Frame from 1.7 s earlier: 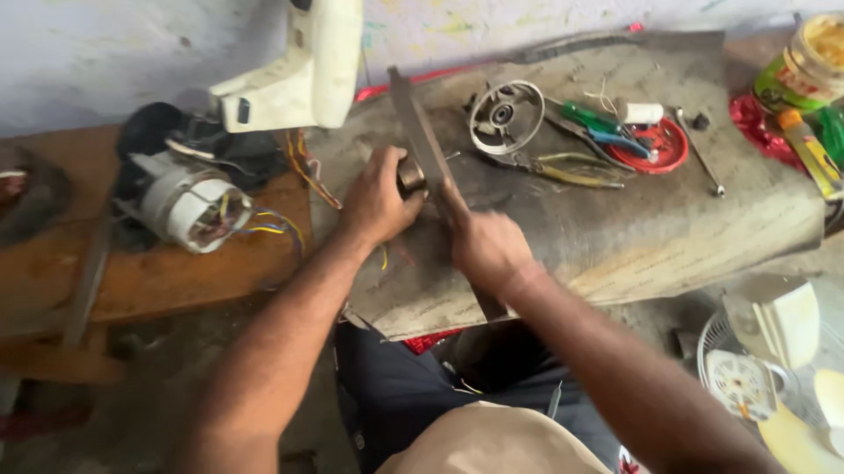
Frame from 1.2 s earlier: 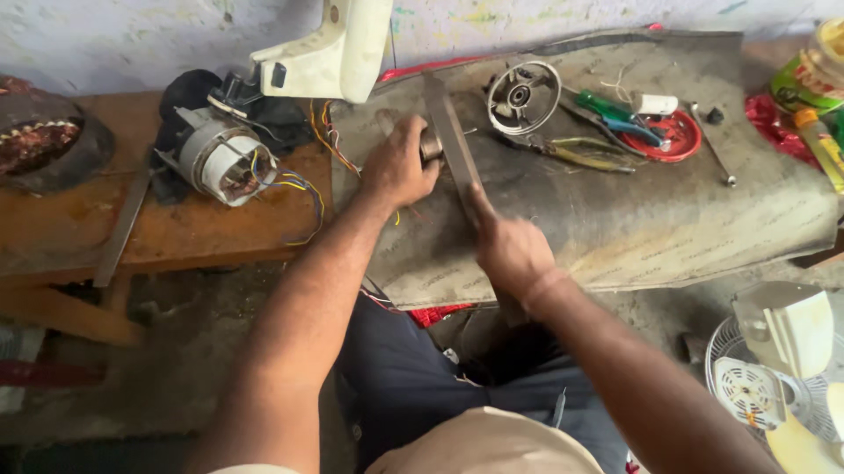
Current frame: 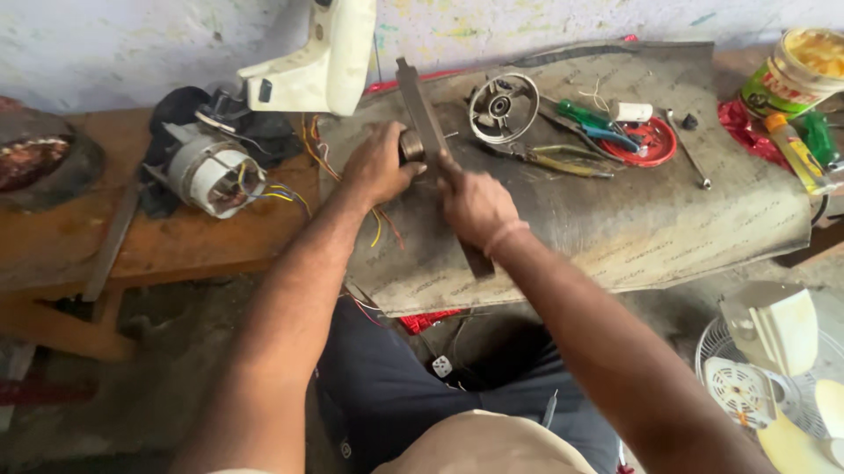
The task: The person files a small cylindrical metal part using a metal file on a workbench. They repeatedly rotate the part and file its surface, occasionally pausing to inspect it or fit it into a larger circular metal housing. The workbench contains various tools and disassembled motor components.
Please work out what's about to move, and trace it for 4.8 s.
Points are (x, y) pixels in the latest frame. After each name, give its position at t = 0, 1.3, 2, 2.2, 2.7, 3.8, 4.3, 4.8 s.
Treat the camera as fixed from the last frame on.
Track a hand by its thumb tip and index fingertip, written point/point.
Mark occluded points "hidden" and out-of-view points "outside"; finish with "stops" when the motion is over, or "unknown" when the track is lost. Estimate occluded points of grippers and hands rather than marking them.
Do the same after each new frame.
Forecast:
cylindrical metal rotor with shaft: (410, 146) (402, 146) (407, 151) (395, 142) (366, 131) (402, 139) (405, 141) (388, 135)
large flat metal file: (442, 166) (465, 232) (433, 144) (441, 138) (449, 151) (438, 175) (438, 175) (445, 175)
left hand: (421, 165)/(403, 128) (418, 170)/(399, 129) (418, 170)/(403, 129) (407, 161)/(388, 119) (383, 141)/(350, 106) (416, 163)/(395, 109) (413, 160)/(396, 116) (406, 149)/(378, 110)
right hand: (446, 185)/(443, 156) (469, 260)/(462, 210) (427, 181)/(449, 130) (440, 180)/(458, 135) (452, 177)/(460, 143) (421, 140)/(429, 113) (431, 116)/(442, 113) (448, 197)/(458, 164)

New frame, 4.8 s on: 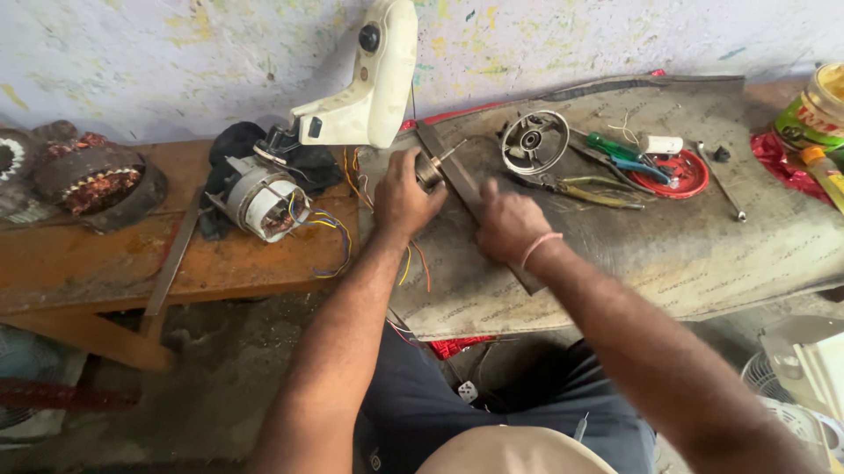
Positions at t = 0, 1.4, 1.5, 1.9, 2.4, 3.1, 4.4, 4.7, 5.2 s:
cylindrical metal rotor with shaft: (427, 170) (445, 182) (440, 173) (378, 163) (370, 176) (433, 184) stops
large flat metal file: (480, 208) (501, 239) (501, 235) (503, 228) (493, 206) (502, 205) stops
short flat metal file: hidden hidden hidden hidden hidden (491, 195) (455, 171) (463, 169) (464, 169)
left hand: (443, 183)/(419, 147) (454, 200)/(438, 160) (452, 191)/(433, 152) (399, 168)/(358, 137) (393, 187)/(356, 155) (443, 204)/(423, 165) (443, 197)/(425, 160) stops
right hand: (482, 229)/(492, 197) (504, 265)/(507, 214) (505, 265)/(511, 212) (493, 252)/(504, 198) (459, 204)/(476, 211) (500, 196)/(511, 196) (464, 176)/(467, 158) (468, 177)/(469, 149) (468, 189)/(469, 159)

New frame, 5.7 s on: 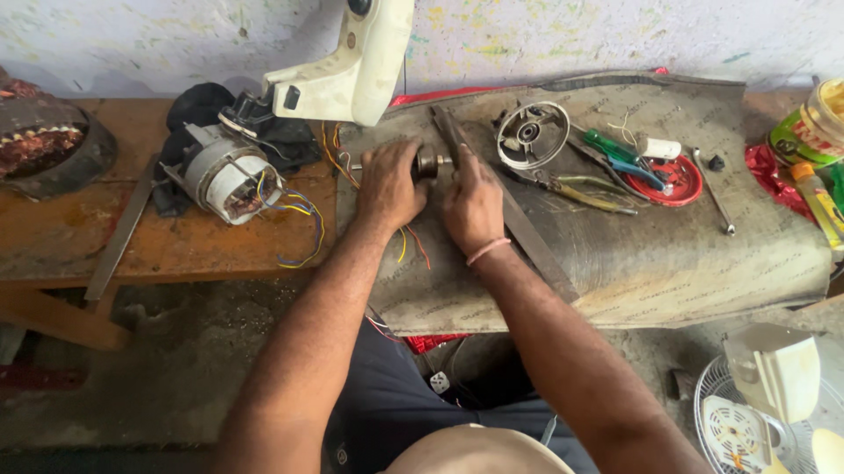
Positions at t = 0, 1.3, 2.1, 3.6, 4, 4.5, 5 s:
short flat metal file: (459, 157) (446, 162) (443, 158) (446, 159) (443, 159) (459, 192) (457, 182)
right hand: (453, 183)/(456, 148) (446, 178)/(451, 141) (448, 175)/(448, 142) (449, 178)/(449, 138) (444, 182)/(449, 141) (451, 209)/(455, 166) (453, 205)/(458, 163)

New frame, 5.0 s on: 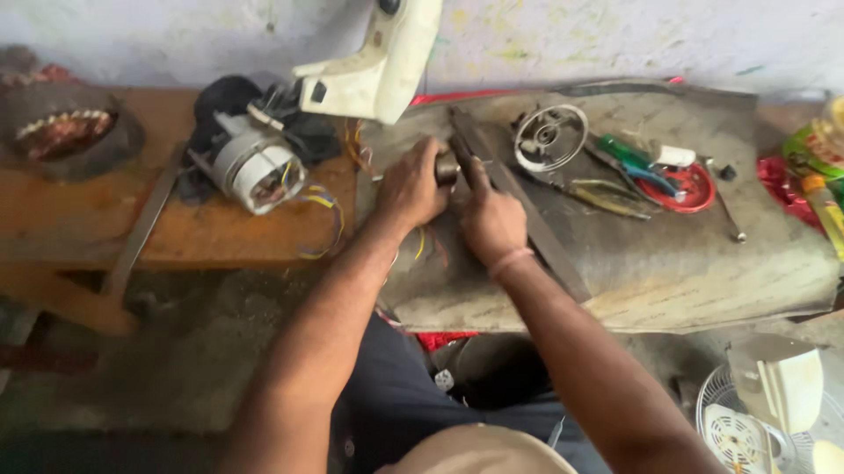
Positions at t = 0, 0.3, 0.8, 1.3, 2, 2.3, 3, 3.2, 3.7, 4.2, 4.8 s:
cylindrical metal rotor with shaft: (444, 169) (442, 163) (447, 166) (447, 150) (445, 166) (441, 169) (445, 168) (442, 169) (442, 158) (439, 151) (444, 162)
short flat metal file: (473, 179) (497, 161) (473, 175) (477, 168) (474, 179) (465, 154) (472, 176) (462, 156) (467, 147) (488, 197) (500, 201)
left hand: (449, 183)/(439, 151) (448, 181)/(436, 146) (453, 184)/(441, 147) (451, 177)/(437, 141) (446, 179)/(437, 148) (444, 180)/(435, 144) (450, 184)/(438, 144) (450, 179)/(434, 146) (448, 172)/(433, 136) (421, 171)/(404, 128) (146, 211)/(121, 207)
right hand: (469, 201)/(475, 160) (481, 176)/(492, 138) (479, 196)/(477, 156) (479, 188)/(479, 147) (470, 198)/(472, 153) (464, 168)/(464, 124) (473, 197)/(473, 153) (463, 175)/(463, 132) (468, 158)/(469, 117) (486, 225)/(493, 198) (476, 230)/(483, 211)

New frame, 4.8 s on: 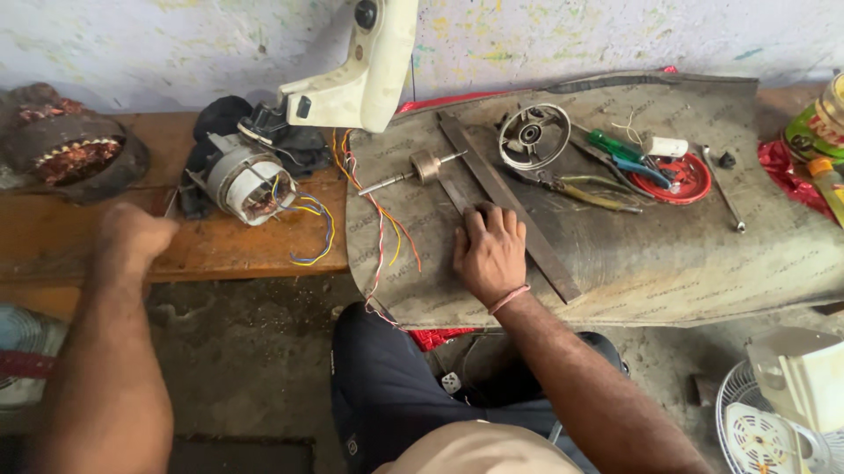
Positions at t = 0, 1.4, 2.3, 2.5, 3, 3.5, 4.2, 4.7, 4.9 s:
slim metal file with pointed tang: (153, 230) (517, 139) (465, 192) (439, 137) (439, 137) (436, 137) (498, 127) (460, 190) (464, 191)
left hand: (162, 225)/(141, 223) (448, 192)/(431, 149) (443, 185)/(431, 148) (442, 179)/(428, 150) (444, 181)/(427, 152) (441, 176)/(426, 146) (445, 183)/(429, 149) stops
right hand: (461, 230)/(466, 211) (503, 229)/(520, 174) (475, 222)/(468, 183) (448, 179)/(446, 144) (445, 178)/(444, 139) (453, 191)/(449, 148) (487, 194)/(495, 166) (477, 232)/(476, 189) (476, 234)/(474, 189)

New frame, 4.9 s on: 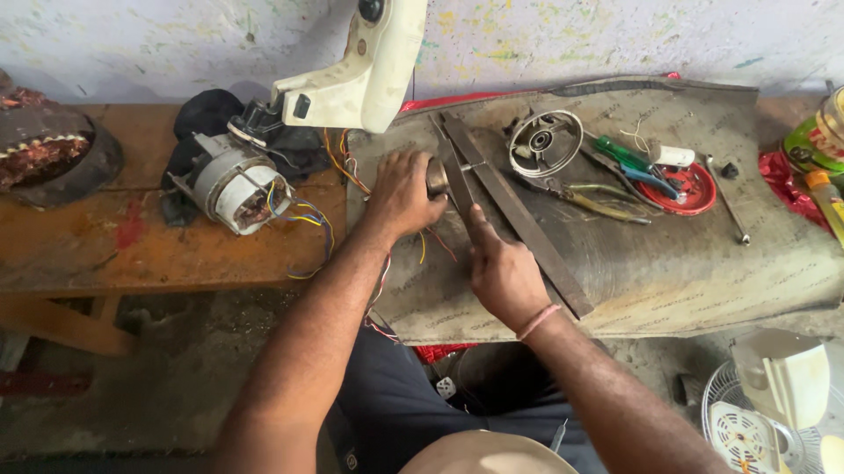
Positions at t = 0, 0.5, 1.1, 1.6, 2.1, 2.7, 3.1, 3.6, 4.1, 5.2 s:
slim metal file with pointed tang: (466, 204) (462, 199) (453, 166) (474, 165) (466, 199) (461, 192) (469, 197) (445, 151) (444, 158) (474, 202)
right hand: (475, 247)/(474, 200) (464, 246)/(465, 191) (460, 213)/(458, 165) (480, 202)/(486, 155) (487, 250)/(479, 209) (475, 235)/(469, 189) (478, 245)/(474, 196) (454, 186)/(450, 151) (448, 209)/(449, 170) (497, 248)/(485, 211)

